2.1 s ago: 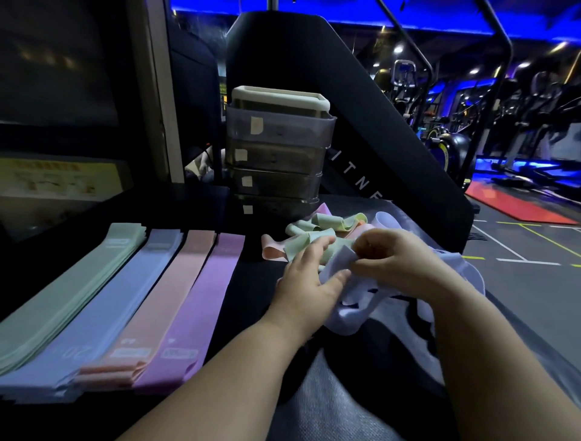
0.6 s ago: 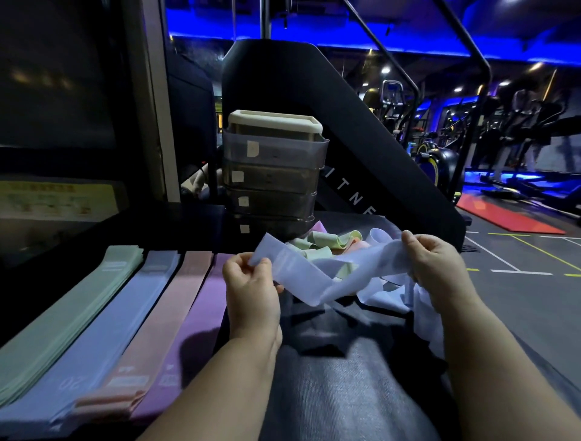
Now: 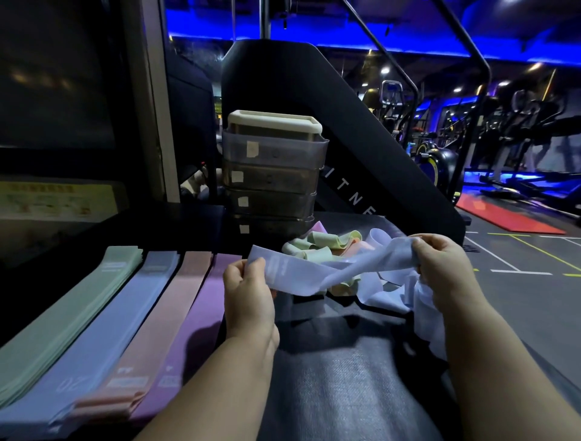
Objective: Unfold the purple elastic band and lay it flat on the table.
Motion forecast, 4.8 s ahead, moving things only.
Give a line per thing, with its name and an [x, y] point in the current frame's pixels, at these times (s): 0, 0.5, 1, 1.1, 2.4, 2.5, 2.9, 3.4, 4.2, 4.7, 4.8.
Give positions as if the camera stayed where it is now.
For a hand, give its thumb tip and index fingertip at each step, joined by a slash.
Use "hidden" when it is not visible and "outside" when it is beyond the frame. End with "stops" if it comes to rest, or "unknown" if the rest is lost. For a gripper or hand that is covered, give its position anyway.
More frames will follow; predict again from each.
light purple elastic band: [336, 274] [341, 293] [357, 292] [358, 294] [355, 260] [367, 268] [371, 288] [378, 275] [372, 292] [314, 290] [294, 291]
left hand: [257, 258]/[258, 261] [275, 269]/[270, 255] [315, 299]/[319, 264] [319, 289]/[318, 261] [305, 274]/[287, 271] [320, 273]/[310, 276] [328, 284]/[327, 284] [315, 290]/[317, 287] [320, 296]/[309, 304] [247, 306]/[230, 275] [227, 313]/[216, 295]
right hand: [415, 244]/[402, 243] [407, 245]/[397, 242] [421, 239]/[408, 237] [417, 240]/[407, 238] [434, 236]/[423, 237] [436, 236]/[425, 235] [441, 234]/[431, 231] [437, 250]/[443, 254] [443, 248]/[434, 233] [405, 237]/[408, 227] [386, 241]/[380, 233]

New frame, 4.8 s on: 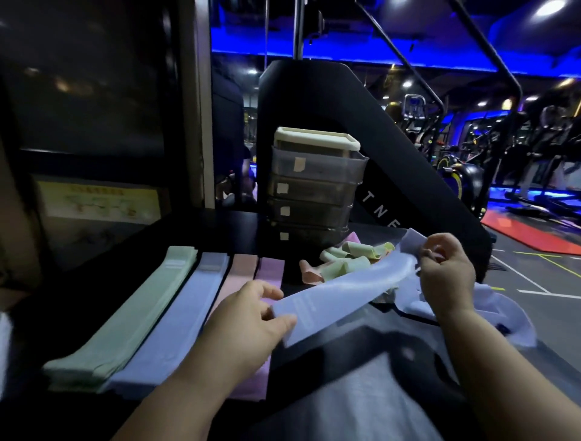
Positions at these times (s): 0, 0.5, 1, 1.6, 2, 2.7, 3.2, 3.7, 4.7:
light purple elastic band: [347, 293] [250, 279] [191, 300] [180, 315] stops
light purple elastic band: hidden hidden hidden hidden hidden hidden hidden [491, 356] [424, 320]
left hand: [292, 308]/[282, 292] [193, 309]/[190, 320] [139, 325]/[123, 329] [131, 345]/[124, 344] [136, 351]/[127, 349] [155, 318]/[136, 324] [270, 310]/[257, 307] [410, 330]/[406, 325] [409, 303]/[397, 286]
right hand: [425, 253]/[420, 246] [308, 232]/[299, 232] [242, 244]/[231, 237] [220, 257]/[213, 253] [218, 263]/[213, 261] [220, 258]/[224, 258] [310, 274]/[316, 278] [460, 310]/[479, 292] [424, 301]/[425, 308]

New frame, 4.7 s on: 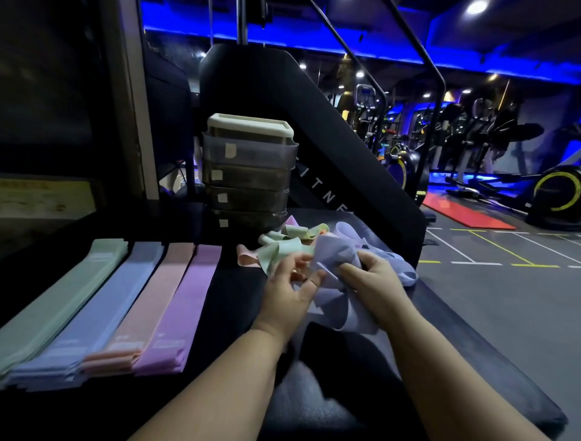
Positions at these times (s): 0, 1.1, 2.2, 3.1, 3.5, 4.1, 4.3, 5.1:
light purple elastic band: [336, 286] [299, 299] [293, 291] [296, 284] [300, 254] [287, 269] [277, 275] [182, 281]
left hand: [322, 273]/[313, 259] [285, 259]/[278, 272] [259, 254]/[260, 260] [247, 250]/[251, 258] [240, 245]/[246, 253] [220, 252]/[226, 255] [207, 275]/[202, 275] [138, 292]/[125, 300]
right hand: [335, 270]/[337, 276] [293, 295]/[286, 289] [316, 294]/[310, 264] [344, 266]/[337, 265] [366, 252]/[366, 257] [362, 263]/[357, 251] [357, 260]/[363, 247] [296, 256]/[290, 240]

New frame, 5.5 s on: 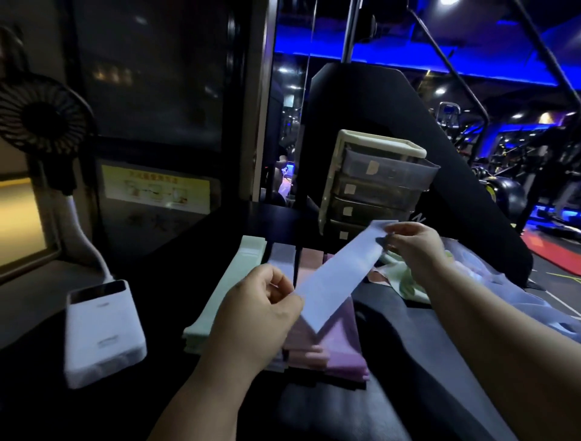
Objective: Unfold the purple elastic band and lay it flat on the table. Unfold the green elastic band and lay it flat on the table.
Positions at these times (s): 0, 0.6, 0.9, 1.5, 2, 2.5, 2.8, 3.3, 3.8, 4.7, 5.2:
light purple elastic band: [340, 275] [277, 280] [272, 291] [273, 297] stops
green elastic band: [401, 280] [401, 280] [401, 280] [401, 280] [401, 280] [401, 280] [401, 280] [401, 280] [430, 280] [446, 295] [454, 305]
left hand: [296, 293]/[289, 296] [247, 300]/[237, 292] [248, 304]/[240, 302] [250, 316]/[240, 317] [254, 311]/[244, 310] [300, 287]/[285, 292] [353, 294]/[339, 295] [448, 288]/[431, 272] [425, 291]/[414, 281] [415, 262]/[408, 258] [433, 274]/[425, 264]
right hand: [378, 241]/[382, 232] [298, 236]/[296, 233] [295, 249]/[285, 242] [288, 260]/[284, 254] [285, 255]/[288, 253] [311, 252]/[315, 258] [378, 260]/[380, 266] [456, 273]/[454, 275] [439, 279]/[443, 269] [481, 267]/[482, 257] [477, 270]/[470, 265]

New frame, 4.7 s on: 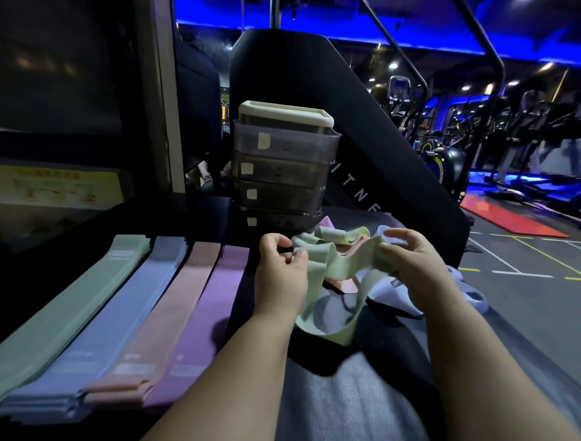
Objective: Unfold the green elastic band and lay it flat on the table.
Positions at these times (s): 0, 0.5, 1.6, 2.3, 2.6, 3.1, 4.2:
green elastic band: [334, 282] [342, 292] [347, 295] [355, 296] [357, 295] [362, 271] [347, 246]
left hand: [300, 247]/[291, 244] [319, 259]/[307, 250] [306, 270]/[321, 263] [301, 271]/[334, 268] [312, 261]/[347, 257] [312, 243]/[330, 247] [271, 250]/[271, 238]
right hand: [377, 245]/[380, 233] [373, 248]/[368, 244] [379, 268]/[379, 276] [392, 257]/[372, 246] [395, 252]/[376, 245] [403, 242]/[387, 245] [432, 242]/[430, 229]

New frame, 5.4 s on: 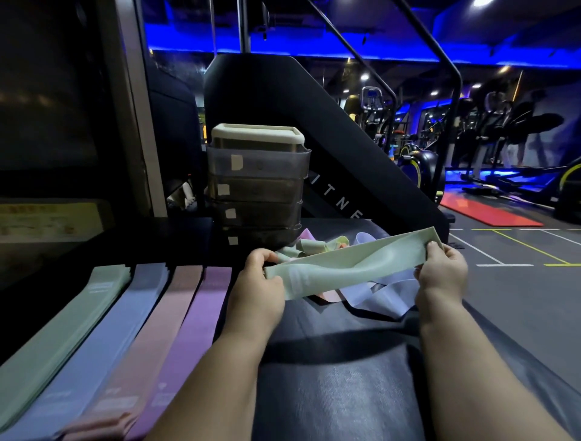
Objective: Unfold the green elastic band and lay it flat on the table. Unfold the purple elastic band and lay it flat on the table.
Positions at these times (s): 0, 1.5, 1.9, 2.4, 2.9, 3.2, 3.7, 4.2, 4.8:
green elastic band: [352, 266] [49, 316] [23, 325] [22, 347] [35, 350] [31, 350] [34, 336] stops
light purple elastic band: hidden hidden hidden hidden hidden hidden hidden [356, 309] [382, 295]
left hand: [274, 280]/[282, 258] outside outside outside outside outside [2, 324]/outside [192, 307]/[180, 317] [335, 310]/[331, 303]
right hand: [431, 242]/[425, 245] [167, 241]/[159, 236] [140, 255]/[125, 255] [120, 277]/[112, 273] [127, 278]/[125, 279] [122, 273]/[124, 274] [130, 268]/[141, 270] [262, 273]/[274, 280] [353, 316]/[362, 297]

